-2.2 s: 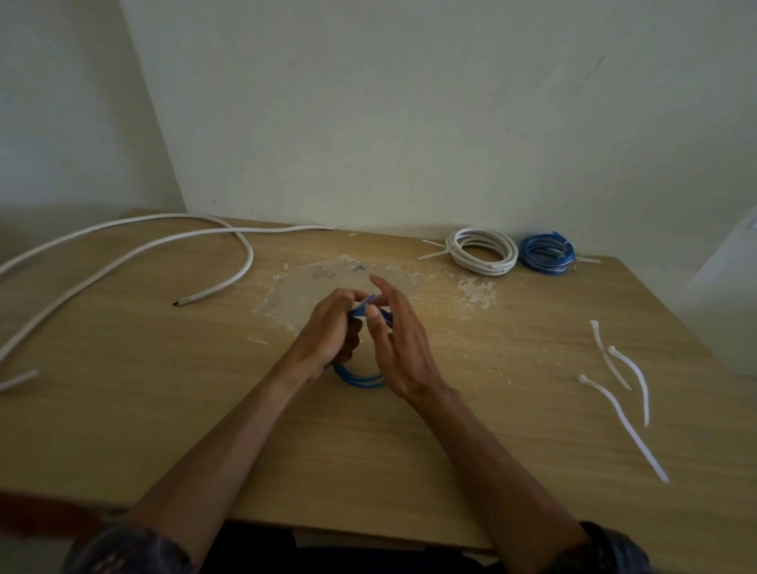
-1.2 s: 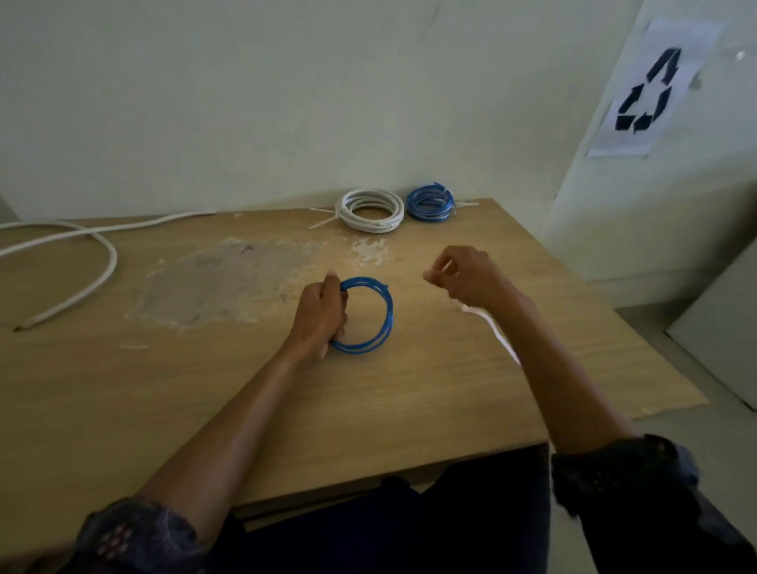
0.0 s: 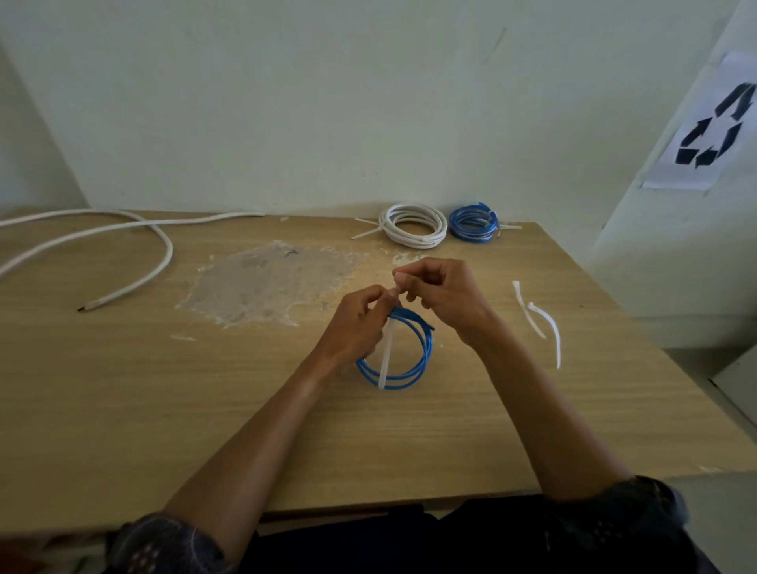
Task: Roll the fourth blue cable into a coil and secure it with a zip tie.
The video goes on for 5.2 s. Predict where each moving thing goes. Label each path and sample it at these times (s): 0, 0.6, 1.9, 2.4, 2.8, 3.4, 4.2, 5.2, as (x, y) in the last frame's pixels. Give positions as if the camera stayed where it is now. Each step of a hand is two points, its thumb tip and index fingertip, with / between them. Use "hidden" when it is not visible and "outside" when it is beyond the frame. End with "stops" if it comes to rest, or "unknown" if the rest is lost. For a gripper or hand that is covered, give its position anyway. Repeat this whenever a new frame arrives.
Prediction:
blue cable: (396, 349) (367, 321) (383, 331) (372, 321) (372, 325) (387, 341) stops
white zip tie: (388, 341) (348, 308) (387, 288) (378, 288) (364, 289) (393, 288) (391, 283) (383, 275)
left hand: (395, 285)/(396, 312) (349, 282)/(354, 296) (386, 282)/(391, 286) (355, 267)/(359, 279) (356, 268)/(360, 277) (388, 287)/(386, 309) (383, 288)/(374, 307) (377, 291)/(371, 312)
right hand: (400, 280)/(397, 277) (364, 342)/(350, 319) (395, 263)/(394, 267) (392, 293)/(393, 287) (388, 300)/(380, 298) (405, 236)/(407, 258) (402, 233)/(399, 256) (395, 223)/(396, 248)

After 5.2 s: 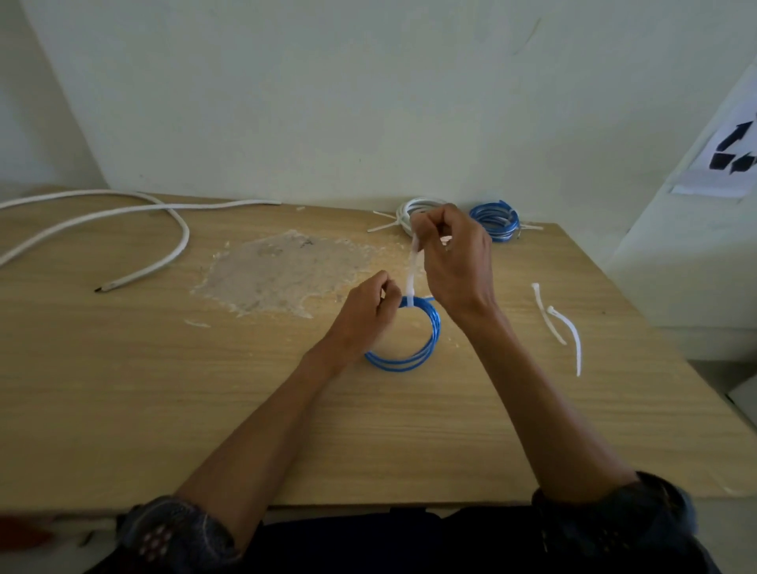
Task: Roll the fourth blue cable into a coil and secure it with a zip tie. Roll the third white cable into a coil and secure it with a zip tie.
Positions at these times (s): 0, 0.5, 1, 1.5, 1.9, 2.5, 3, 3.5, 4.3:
blue cable: (403, 335) (395, 328) (393, 328) (401, 336) (409, 341) (401, 317) (411, 305) (433, 266) (496, 208)
white zip tie: (412, 271) (393, 257) (405, 250) (415, 256) (428, 263) (424, 254) (413, 243) (464, 224) (517, 206)
left hand: (395, 286)/(388, 307) (376, 273)/(382, 296) (402, 281)/(409, 289) (411, 280)/(412, 291) (420, 288)/(414, 303) (370, 269)/(379, 305) (376, 272)/(395, 299) (419, 217)/(430, 250) (442, 280)/(423, 255)
right hand: (420, 217)/(419, 244) (404, 288)/(399, 291) (410, 288)/(402, 322) (415, 281)/(413, 272) (425, 277)/(418, 277) (421, 280)/(409, 308) (449, 279)/(423, 295) (459, 262)/(452, 266) (511, 210)/(522, 228)

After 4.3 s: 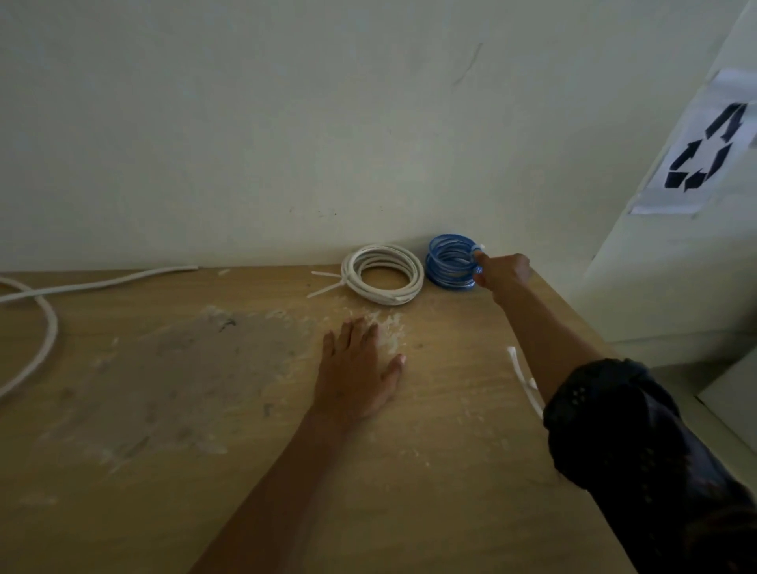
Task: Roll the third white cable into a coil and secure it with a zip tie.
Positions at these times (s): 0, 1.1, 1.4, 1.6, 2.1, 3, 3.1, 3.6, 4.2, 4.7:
white cable: (71, 288) (71, 288) (71, 288) outside outside (282, 477) (285, 479) (285, 485) (303, 465) (402, 396)
left hand: (401, 357)/(375, 322) (9, 431)/outside outside outside (24, 436)/(45, 442) (160, 378)/(171, 358) (178, 367)/(187, 340) (194, 393)/(207, 375) (195, 288)/(187, 330) (227, 330)/(254, 313)
right hand: (471, 254)/(486, 275) (151, 472)/(166, 422) (156, 470)/(170, 425) (153, 470)/(168, 426) (126, 460)/(146, 410) (361, 348)/(363, 329) (338, 356)/(340, 337) (320, 354)/(326, 352) (333, 368)/(317, 382) (396, 289)/(371, 295)

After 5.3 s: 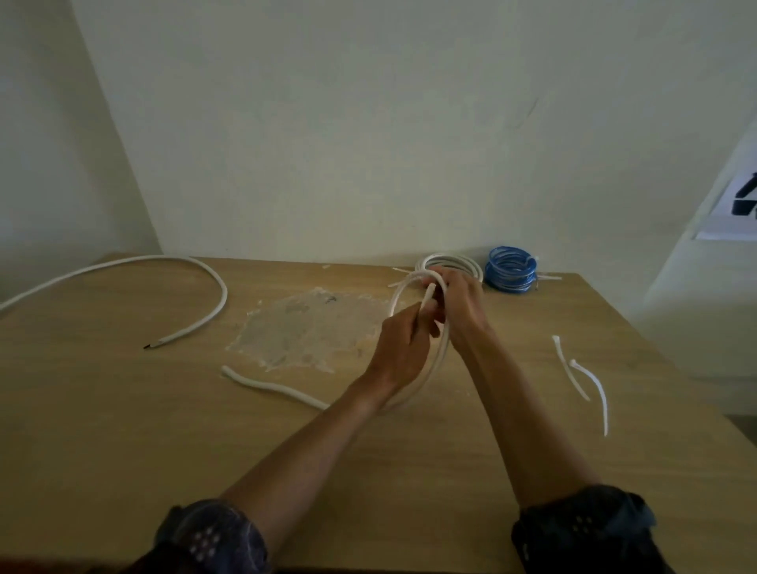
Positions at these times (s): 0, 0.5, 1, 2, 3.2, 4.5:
white cable: (436, 355) (401, 302) (349, 253) (319, 329) (375, 358) (401, 345)
left hand: (431, 300)/(446, 329) (416, 256)/(433, 289) (302, 178)/(319, 199) (262, 301)/(272, 327) (354, 308)/(346, 341) (365, 309)/(369, 338)
right hand: (440, 283)/(420, 289) (462, 246)/(435, 257) (375, 287)/(371, 322) (412, 319)/(435, 325) (399, 307)/(394, 291) (440, 289)/(424, 292)

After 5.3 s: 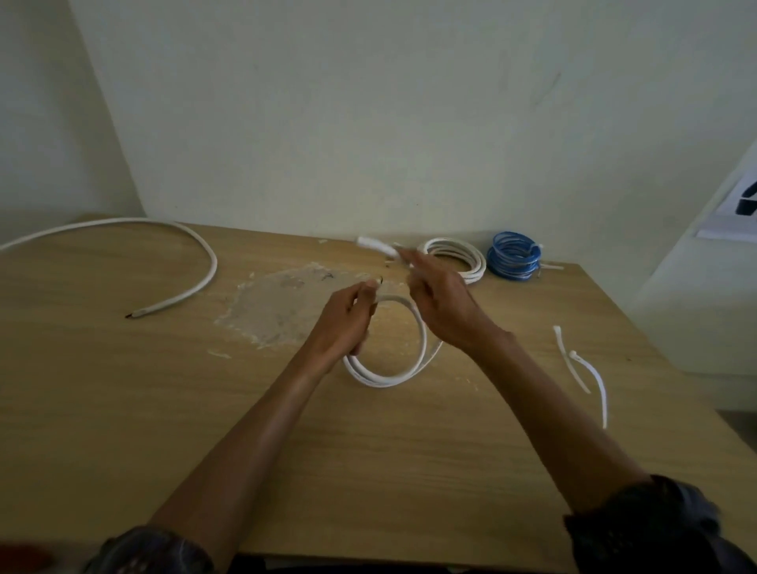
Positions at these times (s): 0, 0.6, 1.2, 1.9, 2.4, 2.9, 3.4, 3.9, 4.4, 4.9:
white cable: (389, 341) (374, 301) (392, 265) (368, 287) (357, 299) (366, 318) (368, 326) (372, 346) (386, 346) (437, 338)
left hand: (373, 279)/(370, 313) (321, 255)/(334, 295) (369, 285)/(365, 312) (337, 271)/(380, 295) (327, 284)/(370, 299) (312, 276)/(323, 315) (321, 271)/(349, 305) (353, 280)/(370, 294) (378, 284)/(384, 307) (426, 283)/(430, 326)
right hand: (414, 278)/(396, 254) (471, 236)/(441, 278) (455, 253)/(433, 259) (350, 303)/(353, 291) (337, 320)/(346, 302) (409, 266)/(387, 269) (387, 280)/(387, 306) (368, 300)/(374, 293) (397, 283)/(393, 318) (470, 295)/(452, 327)

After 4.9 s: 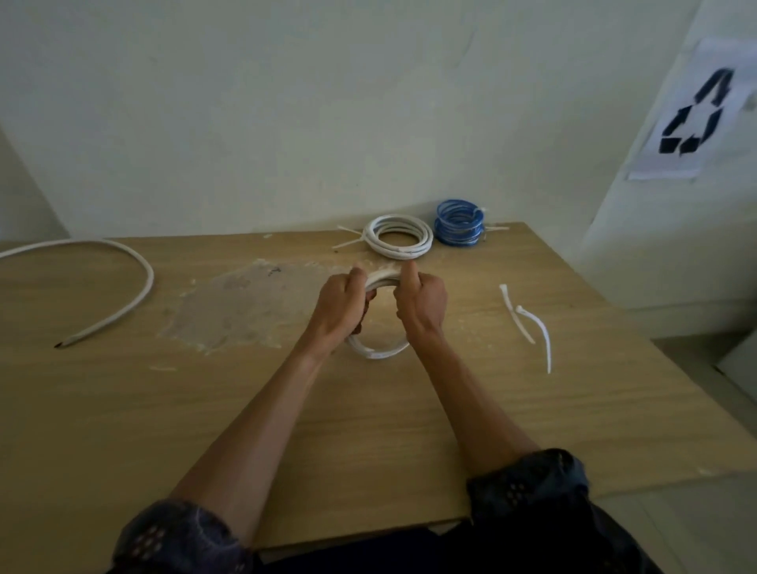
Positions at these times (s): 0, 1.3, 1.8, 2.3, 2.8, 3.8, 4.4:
white cable: (381, 315) (386, 333) (382, 331) (382, 333) (331, 310) (352, 321) (367, 316)
white zip tie: (544, 331) (399, 269) (373, 272) (358, 306) (304, 294) (345, 279) (365, 275)
left hand: (361, 263)/(370, 304) (350, 278)/(353, 318) (362, 269)/(371, 311) (362, 273)/(371, 295) (293, 278)/(318, 291) (342, 267)/(351, 281) (365, 272)/(373, 267)
right hand: (407, 267)/(397, 302) (409, 244)/(412, 239) (384, 259)/(385, 260) (367, 272)/(364, 274) (338, 317)/(317, 296) (355, 277)/(353, 275) (370, 264)/(367, 257)

